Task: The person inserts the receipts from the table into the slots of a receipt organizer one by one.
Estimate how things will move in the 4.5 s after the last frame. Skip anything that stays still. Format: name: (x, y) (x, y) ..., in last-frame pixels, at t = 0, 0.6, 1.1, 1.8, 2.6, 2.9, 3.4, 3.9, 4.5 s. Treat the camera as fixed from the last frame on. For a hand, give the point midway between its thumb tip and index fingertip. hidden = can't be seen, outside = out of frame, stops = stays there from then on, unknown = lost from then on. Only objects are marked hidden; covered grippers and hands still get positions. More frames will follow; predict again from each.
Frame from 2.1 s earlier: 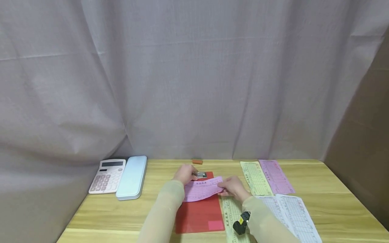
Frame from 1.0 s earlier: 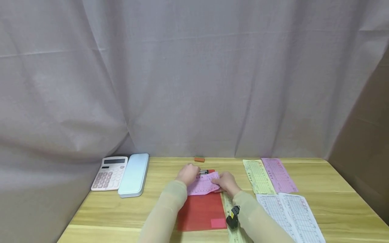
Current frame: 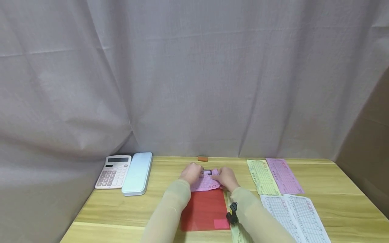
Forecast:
pink paper receipt: (204, 182) (205, 174) stops
yellow paper receipt: (263, 177) (263, 177) (263, 177) (258, 177) (258, 175) (256, 176) (253, 171) (250, 165) (242, 169)
right hand: (221, 177) (232, 171) (250, 166) (263, 163) (262, 162) (262, 163) (265, 159) (271, 160) (263, 167)

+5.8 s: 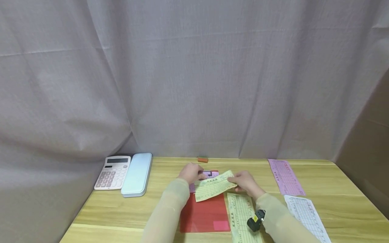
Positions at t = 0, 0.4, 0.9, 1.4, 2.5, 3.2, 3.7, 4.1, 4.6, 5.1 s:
yellow paper receipt: (215, 186) (214, 186) (212, 188) (211, 187) (204, 187) (204, 186) (204, 185) stops
right hand: (235, 180) (234, 180) (233, 183) (232, 182) (224, 180) stops

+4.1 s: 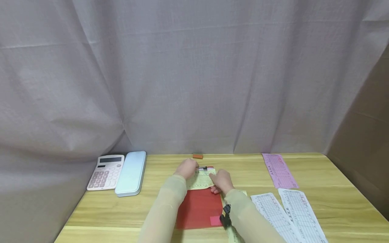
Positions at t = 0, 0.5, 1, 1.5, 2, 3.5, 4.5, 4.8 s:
right hand: (218, 176) (218, 176) (219, 176) (230, 171) (257, 166) (281, 158) (286, 158) (286, 159)

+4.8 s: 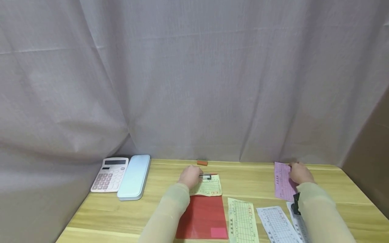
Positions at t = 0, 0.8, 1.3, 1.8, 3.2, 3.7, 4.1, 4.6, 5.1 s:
pink paper receipt: (284, 180) (276, 173) (272, 170) (259, 175) (215, 189) (207, 192) (204, 192) stops
right hand: (297, 169) (297, 166) (297, 167) (285, 174) (239, 185) (229, 191) (225, 191) (221, 191) (220, 191)

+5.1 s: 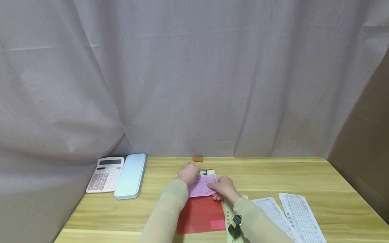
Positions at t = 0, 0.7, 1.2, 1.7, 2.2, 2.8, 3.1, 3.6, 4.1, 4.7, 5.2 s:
yellow paper receipt: (229, 217) (229, 217) (229, 217) (229, 217) (229, 217) (229, 217) (229, 217) (243, 227) (241, 224) (239, 225) (235, 222)
right hand: (217, 187) (217, 186) (217, 184) (217, 184) (219, 185) (240, 187) (246, 193) (246, 200) (244, 197) (242, 195) (242, 192)

